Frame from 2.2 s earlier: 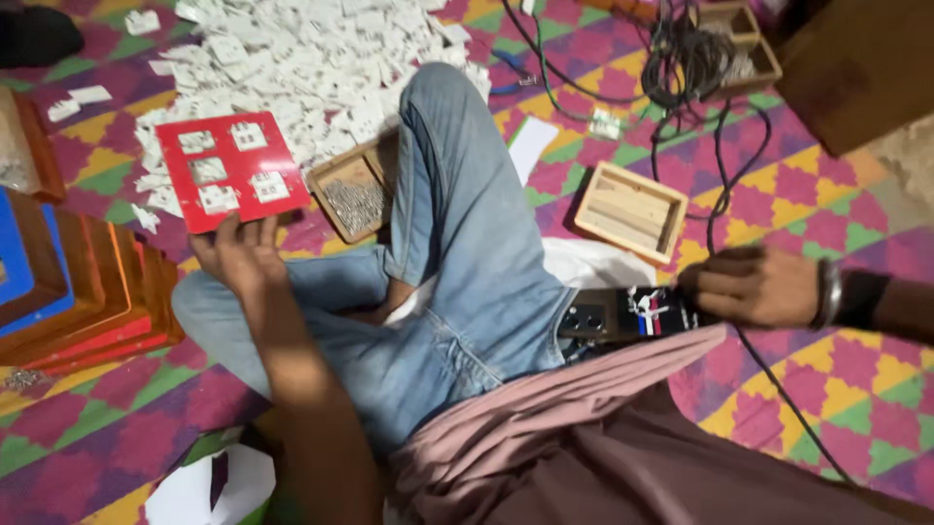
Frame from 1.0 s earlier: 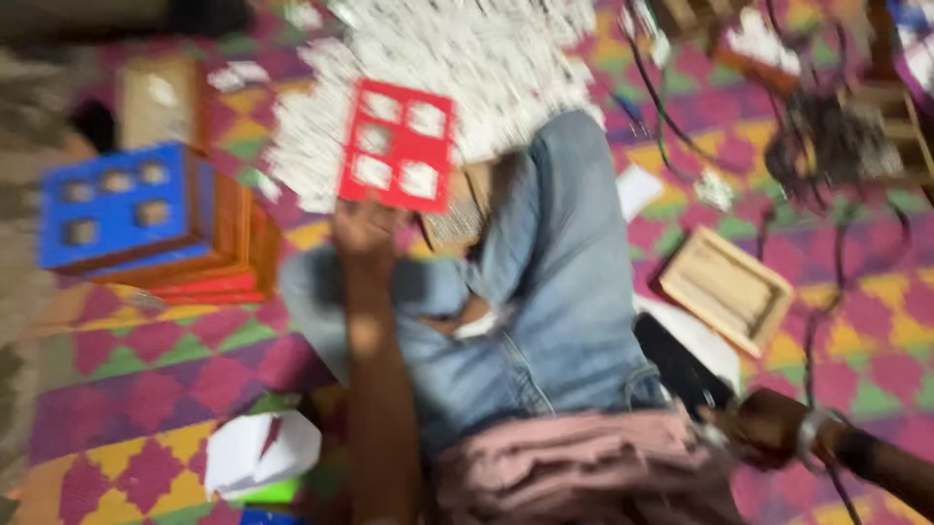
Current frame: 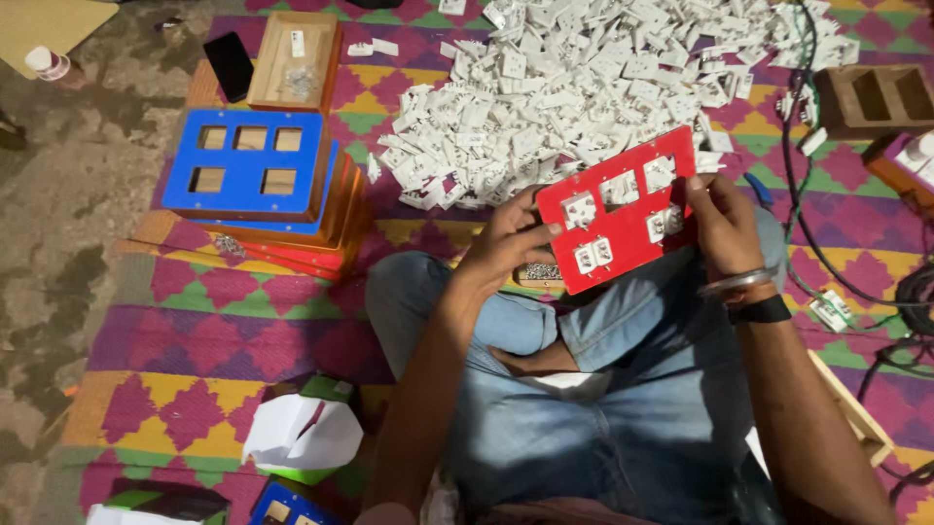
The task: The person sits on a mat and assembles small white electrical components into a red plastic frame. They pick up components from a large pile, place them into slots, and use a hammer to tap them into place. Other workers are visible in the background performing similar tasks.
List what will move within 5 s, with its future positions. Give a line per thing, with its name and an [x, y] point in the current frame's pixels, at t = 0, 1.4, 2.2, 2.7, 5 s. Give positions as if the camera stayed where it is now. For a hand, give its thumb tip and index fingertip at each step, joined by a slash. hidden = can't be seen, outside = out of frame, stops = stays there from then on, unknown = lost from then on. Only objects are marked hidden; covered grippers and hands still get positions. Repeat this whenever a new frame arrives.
red plastic switchboard frame: [620, 209] [586, 188] [552, 186] [563, 202] [567, 201]
left hand: [557, 228]/[562, 190] [537, 406]/[497, 384] [513, 428]/[490, 419] [498, 398]/[482, 395] unknown
right hand: [696, 180]/[684, 192] [646, 175]/[633, 188] [615, 182]/[608, 198] [622, 183]/[612, 201] [626, 187]/[614, 202]

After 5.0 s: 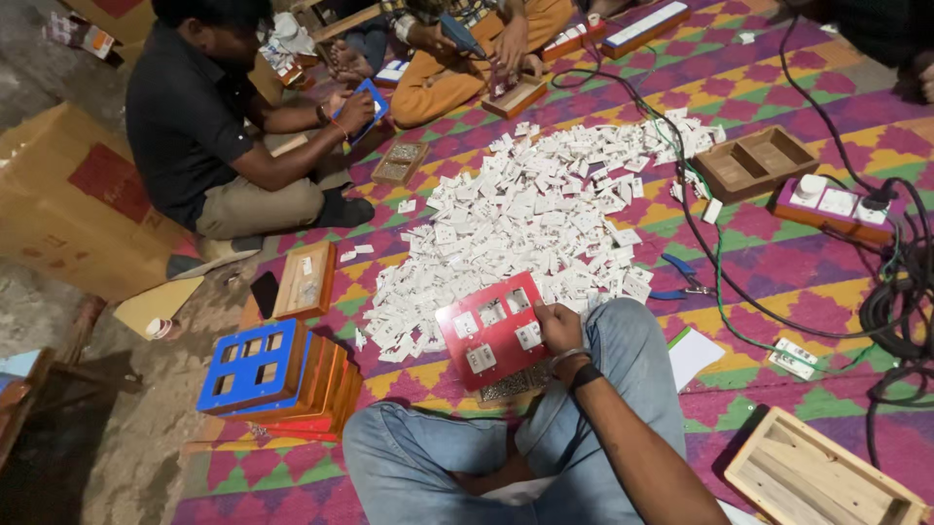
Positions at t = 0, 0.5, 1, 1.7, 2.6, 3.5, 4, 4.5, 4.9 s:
red plastic switchboard frame: [496, 330] [496, 326] [498, 336] [506, 329] [498, 354] [503, 358] [500, 365] [487, 324] [514, 380]
empty light wooden box: [825, 478] [825, 478] [825, 478] [825, 478] [825, 478] [746, 454] [728, 452] [712, 365] [707, 439]
right hand: [539, 305]/[536, 319] [540, 302]/[537, 317] [540, 304]/[538, 320] [548, 313]/[547, 312] [480, 367]/[470, 347] [760, 418]/[786, 399] [734, 399]/[764, 385] [792, 467]/[815, 451] [775, 447]/[795, 437]

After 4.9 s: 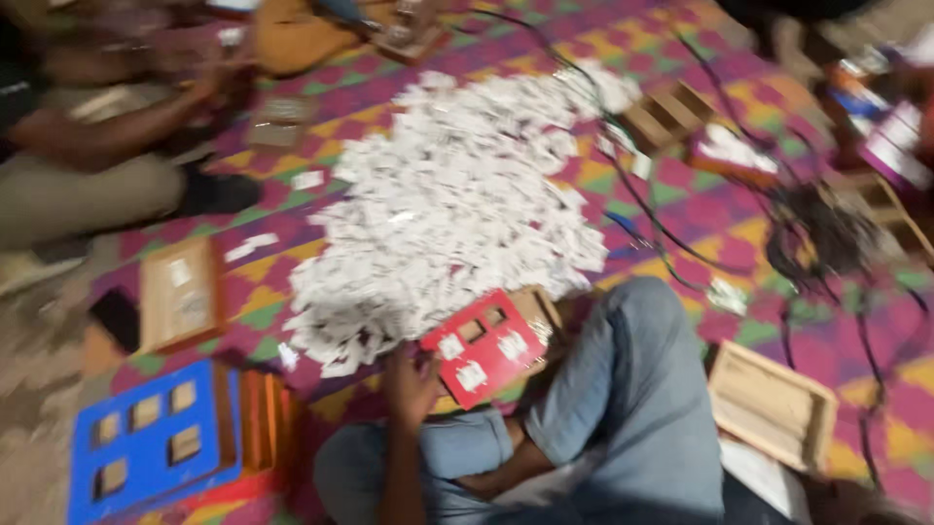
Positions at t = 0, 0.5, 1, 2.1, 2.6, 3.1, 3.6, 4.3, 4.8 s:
red plastic switchboard frame: [482, 347] [464, 328] [463, 325] [401, 312] [356, 318] [388, 306] [400, 308] [366, 313] [366, 317]
small white switch: hidden hidden hidden hidden hidden [436, 279] [427, 325] [384, 327] [383, 328]
left hand: [436, 354]/[419, 354] [424, 342]/[413, 336] [424, 344]/[415, 339] [346, 343]/[372, 322] [310, 358]/[326, 327] [341, 343]/[361, 314] [354, 340]/[376, 311] [321, 355]/[341, 322] [323, 357]/[337, 328]
right hand: [711, 342]/[720, 329] [669, 288]/[671, 275] [496, 297]/[499, 284] [464, 296]/[452, 306] [443, 245]/[449, 236] [425, 288]/[443, 266] [424, 332]/[414, 318] [433, 271]/[428, 264] [436, 244]/[438, 234]

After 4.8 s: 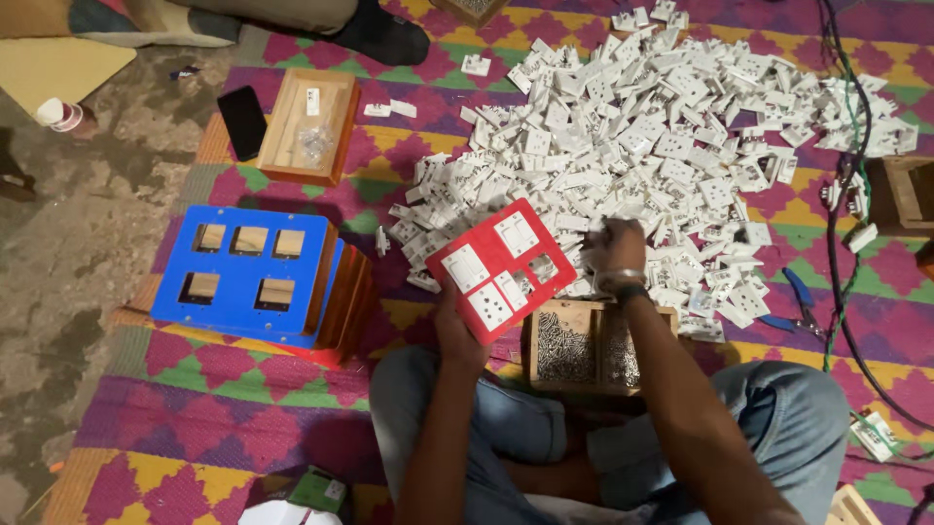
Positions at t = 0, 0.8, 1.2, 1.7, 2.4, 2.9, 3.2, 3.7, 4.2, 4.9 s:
red plastic switchboard frame: [501, 270] [573, 299] [577, 301] [573, 298] [569, 300] [535, 278] [531, 283] [547, 289] [549, 290] [562, 293]
small white switch: [511, 290] [579, 324] [580, 326] [578, 323] [574, 323] [543, 298] [539, 303] [554, 313] [556, 313] [567, 317]
small white switch: hidden [619, 324] [597, 323] [593, 319] [591, 319] [558, 291] [554, 295] [569, 306] [570, 306] [583, 311]
left hand: [443, 283]/[467, 262] [514, 298]/[544, 284] [516, 301]/[550, 288] [515, 300]/[546, 288] [515, 298]/[545, 286] [478, 285]/[504, 263] [476, 286]/[501, 264] [491, 291]/[518, 276] [495, 290]/[520, 274] [510, 291]/[537, 279]
right hand: [594, 235]/[602, 226] [613, 333]/[629, 316] [594, 332]/[611, 324] [596, 327]/[605, 321] [590, 325]/[596, 316] [554, 357]/[557, 326] [569, 347]/[567, 340] [605, 331]/[607, 330] [603, 340]/[591, 332] [598, 328]/[594, 327]

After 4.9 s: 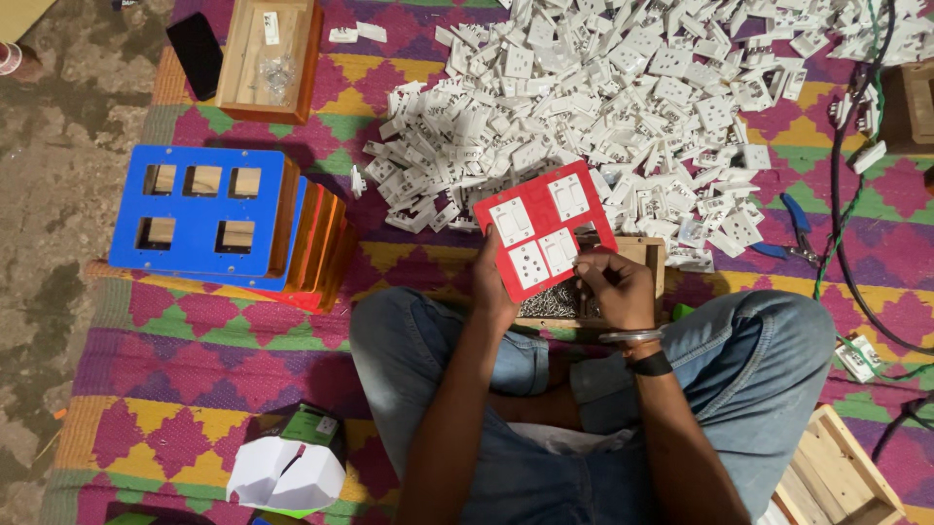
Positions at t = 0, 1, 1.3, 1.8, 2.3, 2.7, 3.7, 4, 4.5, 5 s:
red plastic switchboard frame: [544, 230] [514, 224] [514, 222] [517, 224] [556, 240] [564, 248] [558, 231] [549, 233] [567, 242] [571, 247]
small white switch: [550, 255] [522, 245] [524, 242] [527, 246] [559, 265] [568, 274] [569, 264] [557, 266] [573, 270] [576, 273]
small white switch: [566, 248] [536, 235] [538, 234] [541, 238] [576, 258] [583, 268] [582, 261] [569, 263] [587, 267] [592, 266]
left hand: [489, 231]/[519, 217] [455, 236]/[477, 214] [457, 232]/[482, 212] [461, 230]/[485, 212] [499, 237]/[526, 224] [515, 241]/[540, 231] [545, 253]/[537, 227] [496, 240]/[521, 231] [514, 244]/[541, 230] [519, 240]/[545, 230]
right hand: [582, 265]/[578, 265] [545, 296]/[545, 275] [564, 287]/[557, 278] [559, 292]/[551, 286] [597, 253]/[593, 246] [591, 253]/[590, 252] [587, 246]/[592, 247] [588, 248]/[593, 249] [595, 247]/[595, 253] [603, 241]/[606, 253]

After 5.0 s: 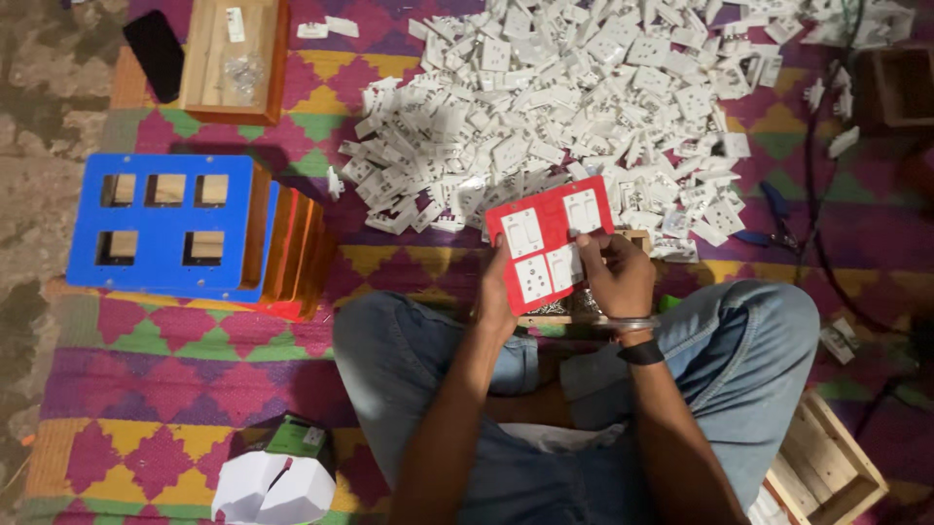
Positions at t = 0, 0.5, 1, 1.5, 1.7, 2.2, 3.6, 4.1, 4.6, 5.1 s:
left hand: [499, 238]/[526, 226] [498, 240]/[526, 228] [495, 241]/[526, 230] [500, 242]/[526, 230] [492, 240]/[519, 228] [491, 240]/[515, 229] [487, 238]/[514, 228] [488, 240]/[516, 232] [479, 238]/[508, 223] [480, 238]/[507, 224]
right hand: [584, 237]/[588, 249] [576, 246]/[583, 257] [577, 249]/[579, 254] [574, 249]/[578, 256] [572, 250]/[570, 239] [569, 257]/[562, 251] [604, 244]/[616, 229] [571, 259]/[568, 247] [591, 252]/[590, 246] [585, 254]/[583, 246]

